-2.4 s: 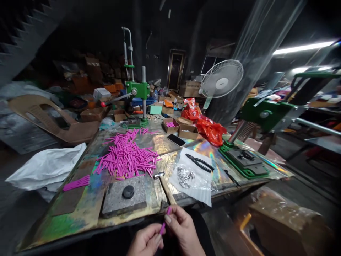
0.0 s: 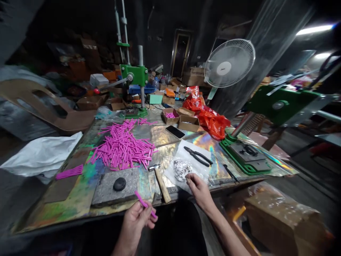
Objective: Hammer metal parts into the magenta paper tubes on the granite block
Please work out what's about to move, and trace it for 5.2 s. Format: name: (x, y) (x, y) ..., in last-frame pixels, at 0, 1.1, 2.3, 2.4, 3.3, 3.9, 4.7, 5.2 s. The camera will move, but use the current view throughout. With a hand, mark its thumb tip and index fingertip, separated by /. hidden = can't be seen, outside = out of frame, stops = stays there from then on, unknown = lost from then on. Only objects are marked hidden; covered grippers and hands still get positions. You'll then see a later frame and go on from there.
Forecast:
wooden-handled hammer: (161, 182) (161, 182) (161, 182) (161, 182) (159, 180) (158, 179) (134, 177) (139, 165)
magenta paper tube: (146, 206) (136, 213) (122, 213) (102, 199) (108, 184) (114, 185) stops
small metal part: (186, 177) (152, 223) hidden hidden hidden hidden hidden hidden
left hand: (153, 205)/(153, 208) (145, 212)/(146, 213) (130, 209)/(133, 210) (115, 196)/(115, 198) (116, 187)/(118, 186) (116, 186)/(121, 190) (116, 186)/(121, 192) (116, 187)/(121, 193)
right hand: (187, 179)/(185, 182) (153, 223)/(157, 219) (146, 218)/(146, 214) (148, 217)/(148, 219) unknown

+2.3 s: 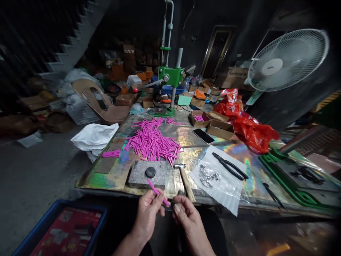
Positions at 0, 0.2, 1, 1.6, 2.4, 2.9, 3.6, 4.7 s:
wooden-handled hammer: (185, 181) (185, 181) (184, 178) (183, 176) (170, 166) (178, 156) (188, 179) (184, 180)
magenta paper tube: (158, 193) (142, 177) (145, 167) (150, 169) (151, 171) (151, 170) (127, 164) hidden
left hand: (163, 192)/(163, 195) (150, 178)/(149, 180) (148, 172)/(150, 172) (149, 171)/(152, 175) (149, 171)/(152, 177) (149, 171)/(152, 178) (128, 168)/(130, 172) (141, 164)/(139, 165)

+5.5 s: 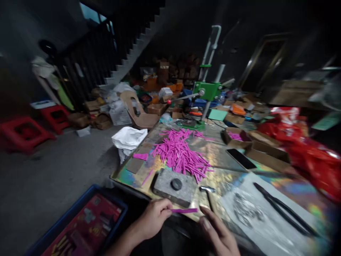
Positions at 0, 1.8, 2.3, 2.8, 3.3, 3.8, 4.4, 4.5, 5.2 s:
magenta paper tube: (183, 210) hidden (202, 228) (202, 214) (194, 210) (196, 214) (187, 201) (178, 190) (170, 174)
small metal part: hidden hidden (262, 214) (227, 225) (208, 232) (207, 236) hidden hidden hidden
right hand: (204, 222)/(198, 210) (248, 207)/(249, 211) (263, 217)/(262, 218) (231, 229)/(229, 227) (211, 233)/(211, 230) (212, 232)/(212, 227) (210, 226)/(208, 224) (211, 227)/(209, 226) (212, 232)/(209, 235)

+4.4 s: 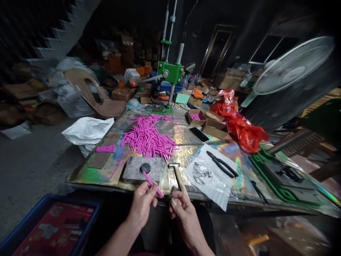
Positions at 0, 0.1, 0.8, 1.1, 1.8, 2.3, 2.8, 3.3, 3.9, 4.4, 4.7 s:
wooden-handled hammer: (180, 179) (180, 179) (180, 179) (180, 179) (179, 179) (175, 167) (168, 166) (159, 164) (177, 168) (178, 179) (178, 178)
magenta paper tube: (153, 184) (144, 177) (137, 162) (137, 163) (145, 165) (145, 166) (144, 166) (145, 167) (134, 161) (115, 169) hidden
left hand: (158, 184)/(156, 186) (150, 177)/(148, 178) (141, 164)/(141, 166) (142, 165)/(141, 166) (146, 167)/(148, 171) (145, 167)/(148, 173) (145, 168)/(149, 173) (145, 168)/(149, 172) (135, 164)/(138, 169) (115, 170)/(115, 175) (129, 154)/(130, 157)
right hand: (173, 199)/(172, 197) (174, 199)/(173, 198) (175, 203)/(174, 205) (175, 203)/(175, 205) (182, 191)/(182, 186) (178, 183)/(177, 174) unknown

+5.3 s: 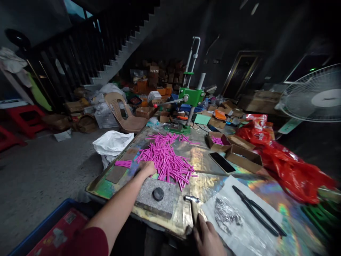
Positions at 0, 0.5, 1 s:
magenta paper tube: hidden (158, 179) (175, 220)
left hand: (156, 169)/(154, 168) (156, 181)/(154, 186) (173, 223)/(175, 206)
right hand: (198, 225)/(196, 216) (191, 223)/(188, 219) (178, 241)/(182, 254)

